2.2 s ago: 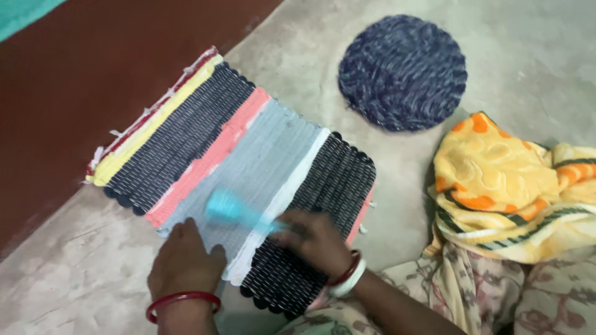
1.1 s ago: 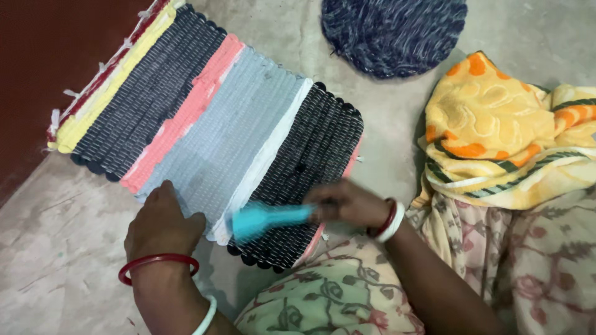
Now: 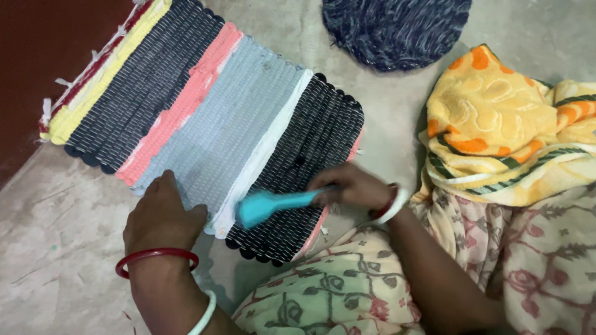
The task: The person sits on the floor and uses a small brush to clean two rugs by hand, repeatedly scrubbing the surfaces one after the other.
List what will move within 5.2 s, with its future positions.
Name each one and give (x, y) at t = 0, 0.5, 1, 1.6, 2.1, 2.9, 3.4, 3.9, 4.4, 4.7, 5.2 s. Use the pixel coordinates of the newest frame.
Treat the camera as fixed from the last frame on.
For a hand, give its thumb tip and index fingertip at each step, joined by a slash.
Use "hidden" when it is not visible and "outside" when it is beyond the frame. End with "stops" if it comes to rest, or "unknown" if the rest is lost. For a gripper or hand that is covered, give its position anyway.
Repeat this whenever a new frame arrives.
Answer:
small turquoise scrub brush: (277, 203) (261, 158) (284, 113) (214, 131) (245, 63) (101, 162) (214, 137) (285, 206) (303, 168) (309, 144) (279, 167)
left hand: (203, 211)/(165, 174) (203, 210)/(164, 172) (205, 212)/(167, 170) (204, 215)/(169, 173) (200, 216)/(173, 184) (206, 217)/(190, 207) (206, 215)/(188, 198) (201, 213)/(182, 194) (205, 214)/(183, 193) (206, 215)/(177, 182) (207, 216)/(173, 176)
right hand: (328, 189)/(317, 181) (306, 174)/(301, 163) (307, 145)/(307, 135) (254, 148)/(257, 135) (254, 101)/(259, 90) (158, 143)/(154, 135) (264, 147)/(262, 133) (340, 198)/(329, 187) (349, 187)/(341, 175) (345, 157)/(341, 151) (319, 176)/(314, 167)

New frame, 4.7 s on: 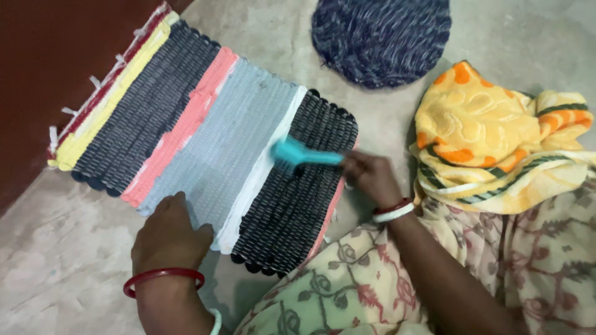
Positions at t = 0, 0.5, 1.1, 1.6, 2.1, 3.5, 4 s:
small turquoise scrub brush: (307, 155) (279, 179) (286, 135) (232, 156) (180, 211) (212, 45) (218, 111)
left hand: (209, 230)/(179, 197) (210, 231)/(175, 192) (207, 230)/(162, 186) (199, 234)/(171, 202) (166, 192)/(110, 178) (218, 229)/(188, 215) (217, 229)/(191, 219)
right hand: (343, 167)/(338, 161) (318, 186)/(313, 178) (312, 161)/(310, 148) (270, 175)/(266, 162) (224, 213)/(217, 200) (223, 80)/(223, 73) (255, 131)/(252, 119)

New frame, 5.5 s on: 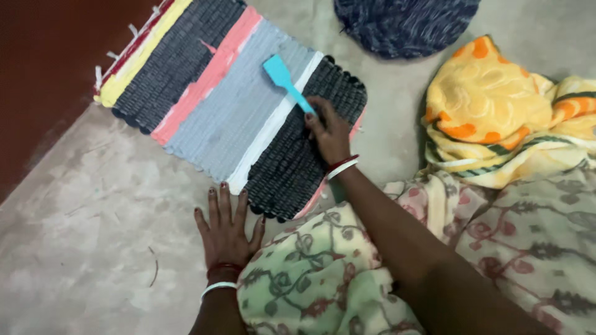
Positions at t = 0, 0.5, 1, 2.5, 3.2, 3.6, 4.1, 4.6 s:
small turquoise scrub brush: (290, 87) (277, 109) (272, 109) (340, 96) (289, 79) (270, 71) (237, 77) (190, 93)
right hand: (307, 116)/(308, 103) (304, 132)/(300, 124) (300, 131)/(297, 123) (365, 123)/(357, 115) (306, 115)/(305, 104) (293, 94)/(294, 85) (274, 86)/(271, 81) (231, 100)/(226, 91)

